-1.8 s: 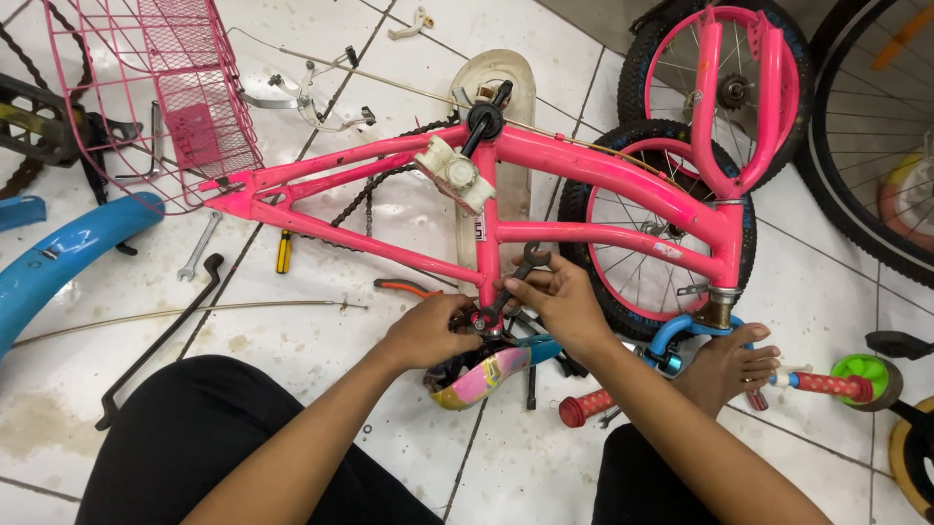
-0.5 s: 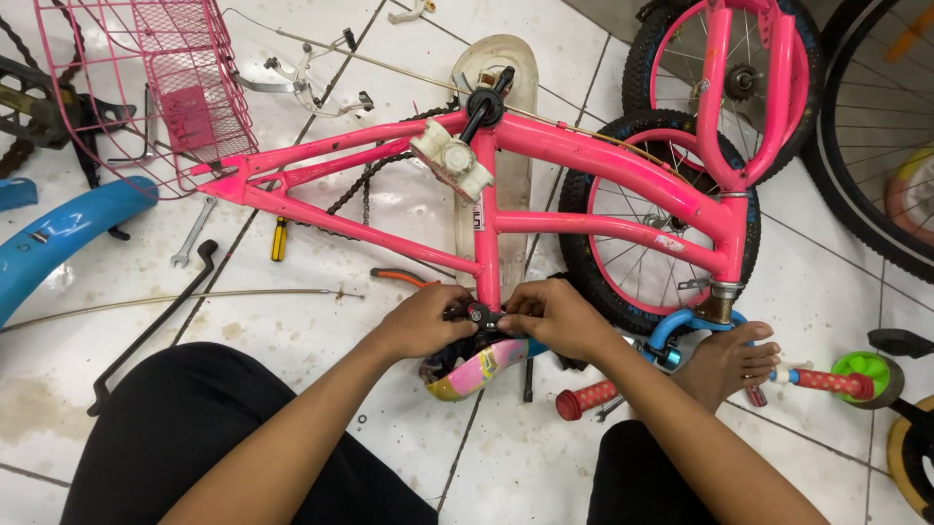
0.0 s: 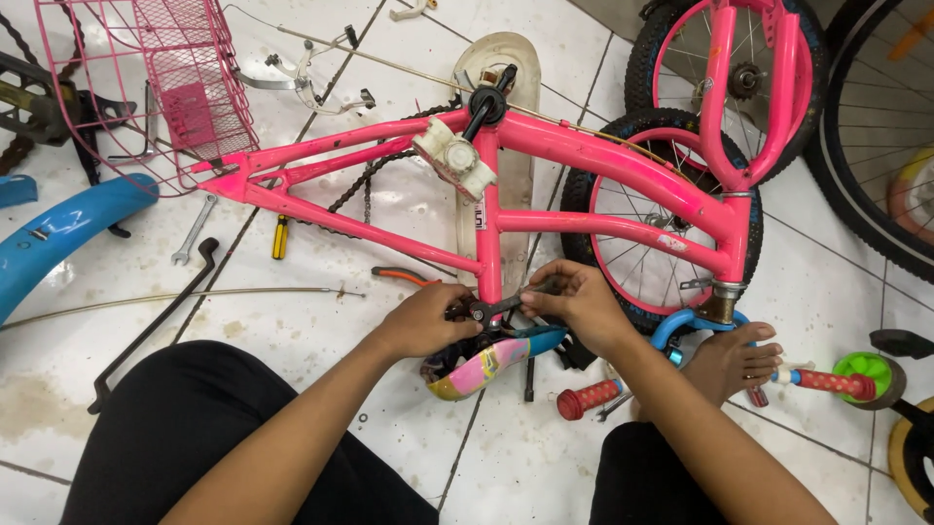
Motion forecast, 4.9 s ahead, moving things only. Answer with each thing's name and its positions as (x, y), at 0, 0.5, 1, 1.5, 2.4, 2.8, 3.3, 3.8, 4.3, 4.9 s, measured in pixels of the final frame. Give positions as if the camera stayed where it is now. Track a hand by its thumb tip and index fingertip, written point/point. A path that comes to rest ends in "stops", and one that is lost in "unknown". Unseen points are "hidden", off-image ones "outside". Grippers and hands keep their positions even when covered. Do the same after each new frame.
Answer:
short dark open-end wrench: (515, 302) (494, 279) (575, 255) hidden hidden hidden hidden hidden hidden hidden
long silver ring wrench: hidden hidden (580, 314) (581, 315) (611, 314) (575, 318) (566, 311) (562, 295) (559, 290) (521, 242)
right hand: (523, 300)/(529, 282) (493, 272)/(501, 251) (572, 268)/(569, 254) (571, 301)/(566, 296) (566, 307)/(562, 297) (501, 326)/(498, 313) (493, 320)/(503, 313) (493, 318)/(501, 309) (495, 324)/(507, 320) (486, 313)/(497, 302)

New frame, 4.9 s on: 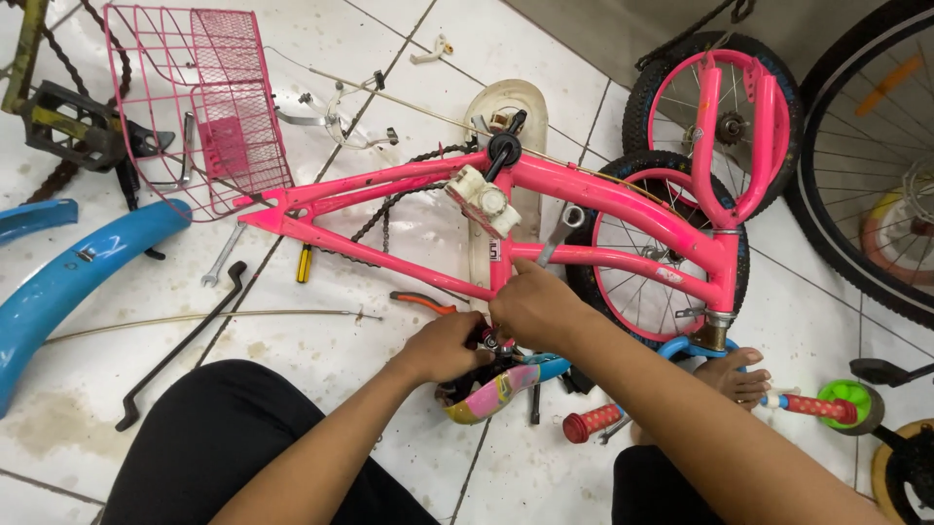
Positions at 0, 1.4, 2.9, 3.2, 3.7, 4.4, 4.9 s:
long silver ring wrench: (536, 271) (602, 304) (532, 275) (508, 270) (505, 268) (559, 295) (564, 304)
left hand: (498, 358)/(484, 341) (498, 359)/(484, 342) (504, 363)/(487, 343) (510, 368)/(484, 345) (521, 357)/(487, 350) (514, 366)/(487, 348) (519, 368)/(489, 347)
right hand: (500, 337)/(511, 326) (638, 282)/(619, 282) (528, 260)/(519, 257) (508, 253)/(496, 252) (490, 268)/(484, 265) (555, 278)/(545, 288) (553, 295)/(547, 299)

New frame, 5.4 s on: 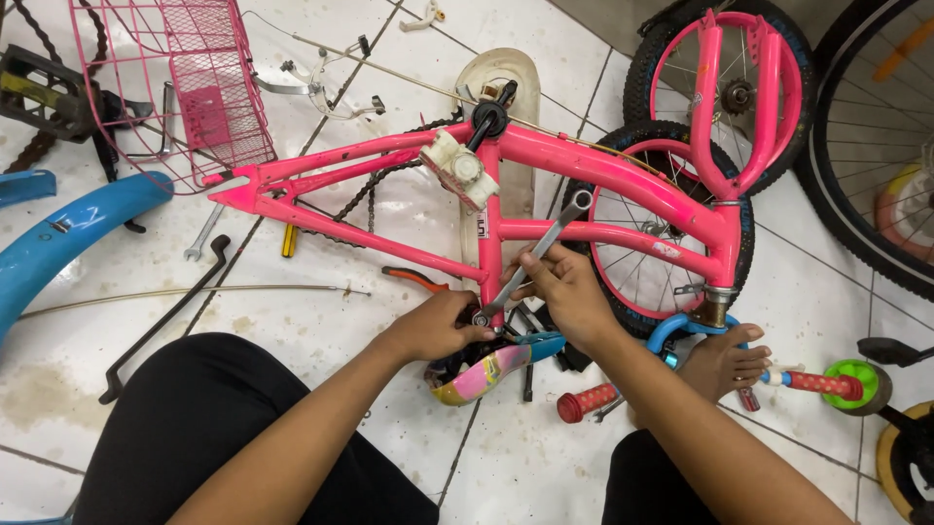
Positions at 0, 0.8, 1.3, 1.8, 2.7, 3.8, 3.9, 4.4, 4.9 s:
long silver ring wrench: (531, 260) (504, 227) (567, 291) (555, 285) (526, 219) (490, 292) (493, 291) (510, 294) (491, 295)
left hand: (498, 334)/(478, 324) (501, 340)/(477, 325) (493, 344)/(477, 324) (490, 334)/(478, 318) (483, 337)/(475, 325) (467, 330)/(471, 328) (468, 330)/(471, 327) (485, 311)/(477, 320) (481, 309)/(479, 318)
right hand: (520, 253)/(508, 258) (502, 218)/(488, 226) (552, 280)/(555, 283) (541, 276)/(545, 276) (516, 218)/(517, 222) (476, 331)/(493, 325) (475, 327)/(492, 322) (480, 333)/(505, 328) (477, 330)/(492, 327)

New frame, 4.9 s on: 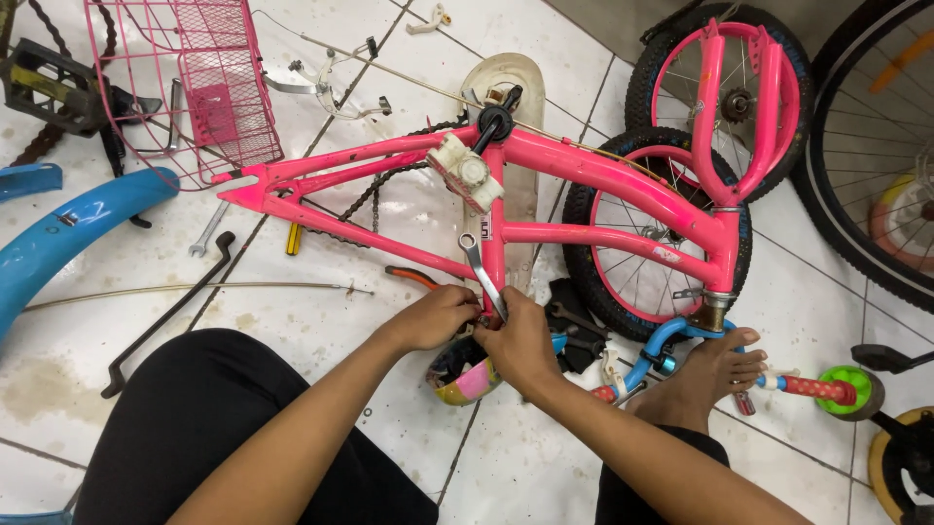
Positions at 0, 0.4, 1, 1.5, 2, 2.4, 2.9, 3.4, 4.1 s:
long silver ring wrench: (493, 295) (556, 294) (560, 295) (545, 276) (483, 250) (517, 249) (584, 320) (562, 348) (558, 302)
left hand: (483, 308)/(480, 317) (481, 309)/(478, 313) (484, 302)/(469, 323) (478, 302)/(471, 323) (470, 310)/(475, 320) (471, 314)/(473, 322) (471, 309)/(479, 314) (471, 311)/(478, 317) (482, 303)/(460, 326)
right hand: (479, 329)/(494, 326) (546, 282)/(535, 296) (541, 288)/(548, 291) (527, 272)/(536, 265) (471, 248)/(476, 247) (504, 240)/(513, 235) (585, 309)/(604, 328) (561, 336)/(579, 356) (565, 286)/(563, 286)

